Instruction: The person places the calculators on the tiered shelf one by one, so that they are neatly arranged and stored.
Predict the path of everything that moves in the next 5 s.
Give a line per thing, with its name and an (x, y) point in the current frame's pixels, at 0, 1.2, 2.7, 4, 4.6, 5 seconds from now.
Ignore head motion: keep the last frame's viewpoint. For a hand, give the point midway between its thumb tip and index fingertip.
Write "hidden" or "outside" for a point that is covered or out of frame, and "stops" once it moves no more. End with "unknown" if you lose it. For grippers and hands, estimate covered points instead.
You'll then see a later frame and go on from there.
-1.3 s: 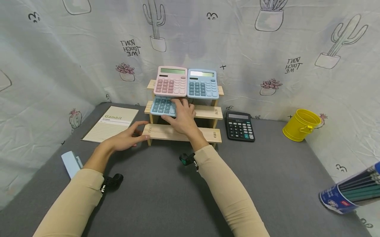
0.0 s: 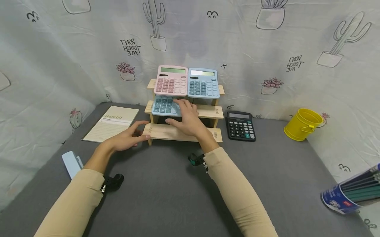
right hand: (168, 109) (204, 126) (228, 119) (228, 123) (231, 121) (232, 119)

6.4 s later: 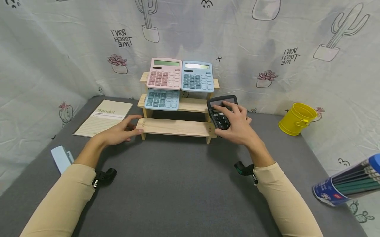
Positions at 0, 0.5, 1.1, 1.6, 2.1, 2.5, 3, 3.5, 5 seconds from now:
black calculator: (225, 113) (214, 113) (203, 111) (198, 108) (198, 106) (199, 107) (197, 105) (196, 104) (195, 101)
right hand: (214, 118) (204, 118) (194, 117) (189, 113) (185, 109) (188, 114) (186, 109) (185, 107) (186, 106)

